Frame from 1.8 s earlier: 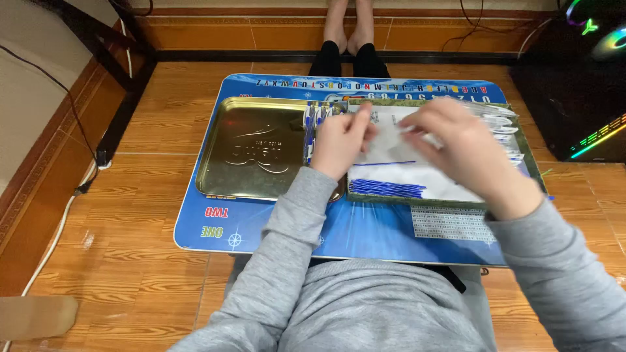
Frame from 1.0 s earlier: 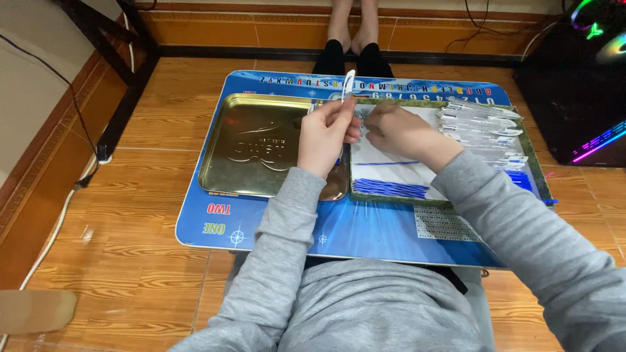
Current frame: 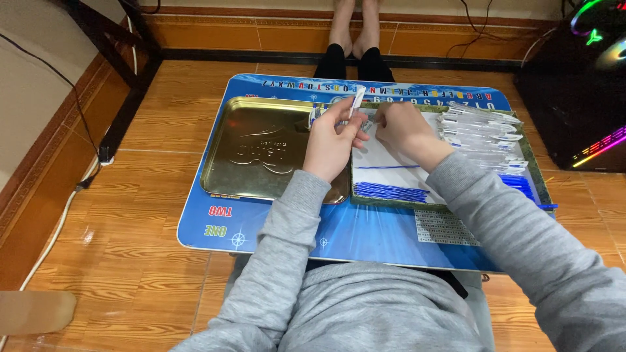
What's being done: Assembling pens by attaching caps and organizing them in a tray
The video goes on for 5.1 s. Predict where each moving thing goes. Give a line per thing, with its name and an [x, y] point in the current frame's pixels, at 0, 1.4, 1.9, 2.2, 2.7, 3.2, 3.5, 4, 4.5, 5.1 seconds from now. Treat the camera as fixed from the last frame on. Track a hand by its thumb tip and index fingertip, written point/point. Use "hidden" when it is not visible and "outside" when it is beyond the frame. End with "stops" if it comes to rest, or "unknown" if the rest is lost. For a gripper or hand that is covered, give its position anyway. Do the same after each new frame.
clear pen barrel with white clip: [353, 107] [353, 118] [353, 119] [353, 129] [359, 136] [361, 142] [365, 146] [360, 141] [359, 141] hidden
thin blue ink refill: hidden hidden [389, 185] [397, 169] [419, 128] [419, 134] [418, 134] [421, 122] [422, 122] hidden
left hand: [358, 118]/[357, 100] [367, 114]/[371, 110] [367, 117]/[371, 110] [366, 127]/[370, 118] [376, 136]/[377, 132] [379, 142]/[379, 140] [384, 146]/[385, 142] [378, 140]/[379, 136] [380, 141]/[383, 135] [371, 120]/[374, 118]
right hand: [379, 130]/[380, 126] [382, 188]/[384, 177] [386, 187]/[386, 184] [397, 172]/[387, 170] [422, 128]/[415, 129] [418, 127]/[415, 135] [409, 130]/[408, 134] [429, 103]/[420, 121] [425, 106]/[418, 121] [472, 182]/[475, 174]

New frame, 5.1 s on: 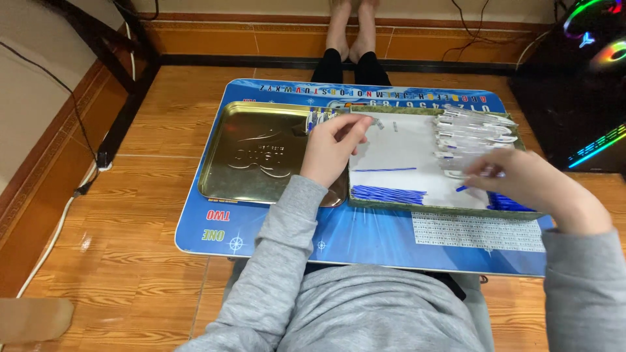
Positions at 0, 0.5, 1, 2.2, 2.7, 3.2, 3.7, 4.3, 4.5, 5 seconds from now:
clear pen barrel with white clip: hidden hidden hidden [371, 142] [373, 142] [383, 135] [343, 111] [278, 101] [282, 101] [277, 107]
blue pen plunger cap: hidden [514, 183] [506, 160] [410, 124] [408, 128] [397, 124] [349, 107] [298, 89] [282, 83] [243, 101]
left hand: [368, 125]/[370, 123] [373, 129]/[377, 126] [378, 133]/[384, 125] [395, 140]/[399, 133] [398, 141]/[400, 135] [398, 136]/[397, 130] [349, 103]/[358, 91] [274, 96]/[281, 88] [285, 98]/[274, 79] [267, 97]/[262, 101]
right hand: [469, 186]/[472, 177] [505, 195]/[501, 185] [505, 165]/[499, 158] [423, 120]/[426, 105] [415, 119]/[418, 110] [418, 128]/[417, 89] [441, 121]/[427, 107] [434, 121]/[418, 116] stops

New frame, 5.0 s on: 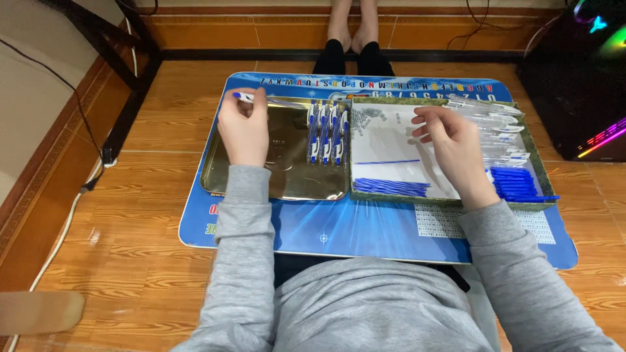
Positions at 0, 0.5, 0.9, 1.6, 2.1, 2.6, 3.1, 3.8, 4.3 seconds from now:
clear pen barrel with white clip: [272, 101] [276, 126] [307, 126] [304, 126] [303, 125] [305, 126] [301, 133] stops
blue pen plunger cap: [237, 95] hidden hidden hidden hidden hidden [298, 160] stops
clear pen barrel with white clip: hidden hidden hidden hidden hidden [478, 134] [404, 110] [355, 92] [359, 96]
left hand: [262, 91]/[257, 95] [272, 133]/[270, 130] [305, 135]/[303, 135] [298, 128]/[298, 127] [307, 125]/[310, 120] [315, 124]/[318, 120] [388, 132]/[389, 116] [349, 117]/[348, 90] [353, 122]/[358, 96]
right hand: [431, 115]/[416, 113] [427, 122]/[410, 120] [427, 123]/[410, 121] [459, 145]/[461, 126] [473, 132]/[473, 120] [472, 136]/[473, 127] [401, 115]/[396, 105] [375, 136]/[372, 126] [385, 116]/[385, 120]

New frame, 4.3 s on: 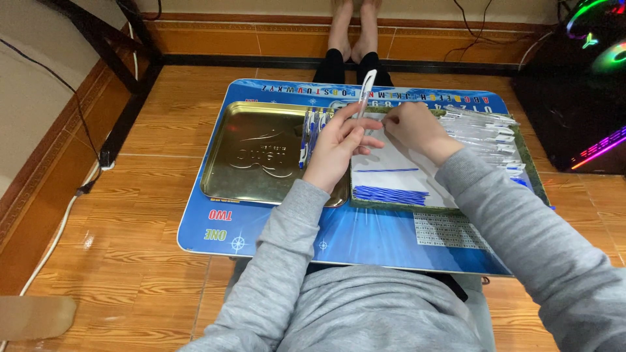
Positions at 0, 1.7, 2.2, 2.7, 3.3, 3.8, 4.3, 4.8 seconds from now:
clear pen barrel with white clip: [363, 102] [356, 106] [356, 106] [358, 106] [356, 111] [359, 128] [358, 128] [363, 131]
thin blue ink refill: hidden hidden hidden hidden [392, 193] [416, 136] [420, 128] [435, 103]
left hand: [356, 128]/[362, 102] [364, 104]/[367, 95] [363, 104]/[366, 94] [367, 108]/[370, 94] [366, 108]/[368, 96] [380, 126]/[382, 121] [378, 127]/[380, 124] [382, 128]/[385, 122]

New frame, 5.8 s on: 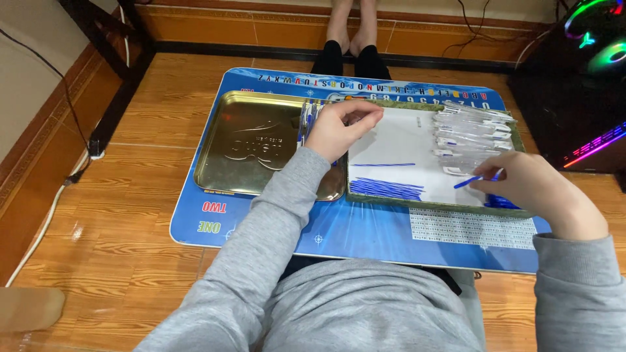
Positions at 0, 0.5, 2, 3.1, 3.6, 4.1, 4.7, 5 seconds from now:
clear pen barrel with white clip: hidden hidden [396, 135] [374, 118] [366, 115] [355, 95] [253, 103] [272, 120]
blue pen plunger cap: hidden [502, 189] [433, 123] [385, 99] [378, 98] [358, 78] [229, 112] hidden
left hand: [378, 119]/[381, 114] [379, 120]/[381, 115] [416, 138]/[419, 131] [383, 115]/[379, 81] [376, 113]/[376, 89] [347, 91]/[360, 91] [249, 106]/[240, 104] [262, 130]/[255, 129]
right hand: [475, 187]/[479, 176] [488, 193]/[493, 189] [448, 120]/[454, 110] [429, 127]/[410, 127] [420, 135]/[403, 136] stops

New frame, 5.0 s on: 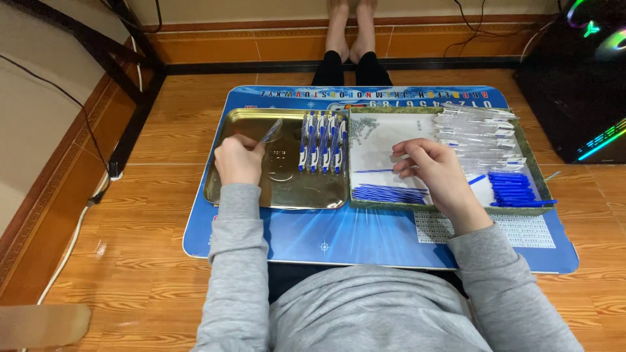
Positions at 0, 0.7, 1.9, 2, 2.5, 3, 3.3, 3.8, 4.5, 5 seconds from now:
clear pen barrel with white clip: [266, 138] [287, 138] [292, 144] stops
clear pen barrel with white clip: hidden hidden [466, 140] [467, 140] [408, 125] [361, 145] [363, 149] [369, 159] [362, 160] [352, 159]
left hand: [260, 146]/[254, 145] [282, 152]/[281, 146] [292, 147]/[290, 146] [291, 142]/[288, 137] [387, 152]/[384, 136] [352, 130]/[352, 127] [354, 133]/[356, 135] [369, 139]/[367, 141] [365, 138]/[364, 140] [356, 133]/[356, 125]
right hand: [409, 146]/[394, 148] [408, 145]/[394, 148] [464, 144]/[465, 135] [466, 144]/[466, 136] [422, 117]/[421, 115] [370, 134]/[364, 125] [368, 136]/[366, 128] [369, 125]/[373, 130] [372, 120]/[375, 127] [374, 117]/[371, 116]

